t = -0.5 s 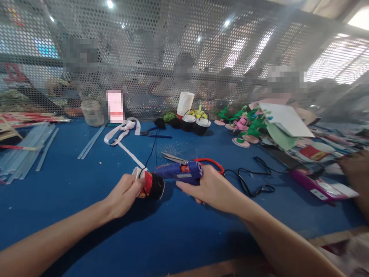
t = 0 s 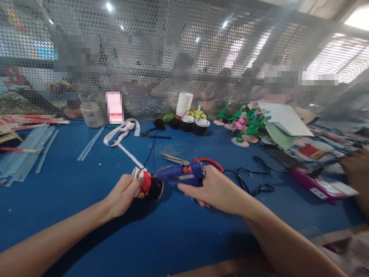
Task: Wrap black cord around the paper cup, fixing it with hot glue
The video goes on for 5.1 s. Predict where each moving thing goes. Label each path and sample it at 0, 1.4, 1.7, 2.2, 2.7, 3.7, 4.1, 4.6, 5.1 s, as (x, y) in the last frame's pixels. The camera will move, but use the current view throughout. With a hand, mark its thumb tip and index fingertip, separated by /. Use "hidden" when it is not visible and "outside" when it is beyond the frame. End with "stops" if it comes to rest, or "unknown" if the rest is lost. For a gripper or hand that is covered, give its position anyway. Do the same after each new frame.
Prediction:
blue hot glue gun: (184, 172) (184, 147) (187, 149) stops
black cord: (151, 150) (151, 150) (151, 150) (158, 154) (160, 156) (157, 157) stops
left hand: (144, 177)/(139, 192) (144, 176)/(138, 192) (146, 179)/(139, 195) (146, 175)/(145, 185) (146, 180)/(148, 187) (150, 188)/(141, 204) (150, 189)/(139, 205) (149, 188)/(140, 204) (145, 178)/(146, 186)
right hand: (181, 185)/(188, 192) (179, 143)/(185, 150) (146, 159)/(152, 178) (154, 151)/(154, 158) (158, 148)/(160, 156) (152, 160)/(156, 169) (151, 164)/(156, 173) (153, 161)/(157, 170) (152, 157)/(158, 168)

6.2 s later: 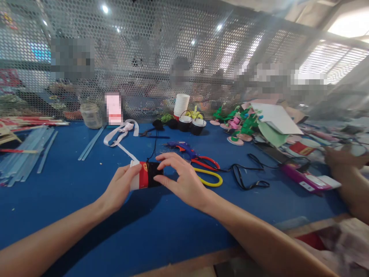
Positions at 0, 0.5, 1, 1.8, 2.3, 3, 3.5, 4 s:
red and white paper cup wrapped in black cord: (146, 175) (148, 174) (156, 190) (157, 191) (157, 188) (147, 180) (145, 178) (143, 177)
blue hot glue gun: (184, 147) (184, 147) (184, 147) (184, 147) (184, 147) (184, 147) (182, 147) (182, 155)
black cord: (155, 148) (155, 149) (159, 156) (162, 159) (161, 157) (153, 149) stops
left hand: (144, 165)/(147, 174) (145, 168)/(149, 177) (154, 183)/(149, 197) (154, 182)/(151, 194) (155, 181)/(152, 192) (151, 171)/(149, 180) (145, 171)/(141, 182) (142, 167)/(139, 177)
right hand: (156, 178)/(158, 171) (164, 169)/(164, 172) (156, 173)/(153, 175) (159, 168)/(162, 174) (159, 166)/(159, 171) (156, 178)/(156, 163) (180, 145)/(181, 142) (179, 166)/(179, 169)

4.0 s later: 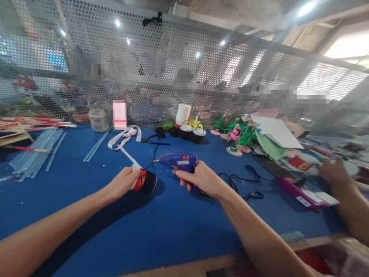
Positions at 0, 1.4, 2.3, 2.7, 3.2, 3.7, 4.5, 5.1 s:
blue hot glue gun: (181, 162) (170, 189) (172, 185) (176, 180) (177, 177) (173, 186) (176, 175) (176, 173)
right hand: (177, 172)/(178, 175) (171, 195)/(174, 199) (173, 193)/(182, 198) (175, 189)/(181, 194) (175, 187)/(182, 192) (174, 194)/(180, 199) (173, 186)/(181, 193) (173, 184)/(180, 192)

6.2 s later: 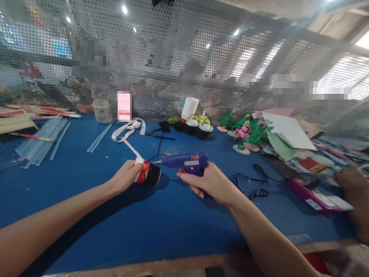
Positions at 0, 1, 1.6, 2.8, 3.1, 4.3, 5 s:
red and white paper cup wrapped in black cord: (148, 173) (152, 176) (150, 178) (157, 185) (158, 185) (144, 165) (147, 167)
blue hot glue gun: (187, 162) (193, 150) stops
black cord: (159, 147) (159, 150) (166, 154) (165, 156) (164, 156) (162, 145) (162, 145)
left hand: (145, 165)/(142, 174) (149, 171)/(144, 181) (151, 169)/(152, 173) (155, 177)/(153, 185) (156, 178)/(155, 189) (139, 157)/(142, 156) (143, 157)/(145, 160)
right hand: (181, 176)/(185, 179) (152, 153)/(152, 164) (165, 147)/(165, 155) (163, 150)/(164, 158) (161, 152)/(163, 161) (154, 162)/(155, 158) (156, 164)/(160, 160)

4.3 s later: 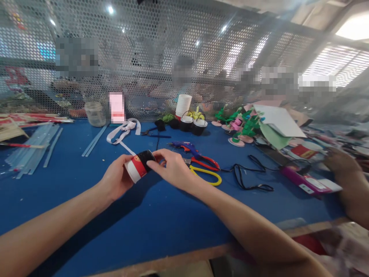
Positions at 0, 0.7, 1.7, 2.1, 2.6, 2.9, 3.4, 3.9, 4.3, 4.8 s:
red and white paper cup wrapped in black cord: (140, 165) (143, 167) (156, 192) (153, 183) (149, 179) stops
blue hot glue gun: (187, 147) (187, 147) (187, 147) (187, 147) (185, 133) (185, 146) (177, 166) (176, 169) (174, 173) (176, 173)
black cord: (157, 144) (157, 144) (152, 156) (153, 147) stops
left hand: (135, 158)/(138, 156) (139, 158)/(141, 161) (160, 180)/(147, 194) (154, 171)/(146, 189) (150, 167)/(140, 184) (148, 165)/(139, 182) (146, 164)/(144, 179) (146, 165)/(147, 178) stops
right hand: (150, 161)/(151, 158) (152, 163)/(156, 159) (159, 170)/(146, 171) (190, 143)/(191, 143) (187, 146)/(186, 143) (183, 162)/(180, 162) (177, 179)/(182, 184) (180, 182)/(186, 187) stops

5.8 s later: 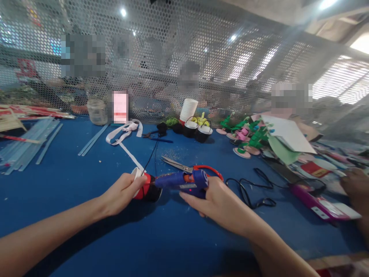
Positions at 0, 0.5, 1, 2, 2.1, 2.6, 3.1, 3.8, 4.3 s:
blue hot glue gun: (186, 181) (185, 175) (186, 176) (183, 184) (182, 185) (179, 190) (183, 178) (178, 174) (190, 148)
left hand: (148, 176)/(134, 192) (148, 178)/(133, 193) (148, 178)/(134, 194) (147, 173)/(139, 192) (147, 173)/(139, 192) (147, 172)/(144, 191) (147, 173)/(137, 192) stops
right hand: (182, 193)/(191, 200) (183, 187)/(187, 193) (182, 188)/(189, 193) (185, 195)/(189, 202) (184, 197)/(190, 204) (184, 201)/(187, 205) (183, 190)/(189, 198) (178, 185)/(182, 191) (188, 156)/(189, 158)

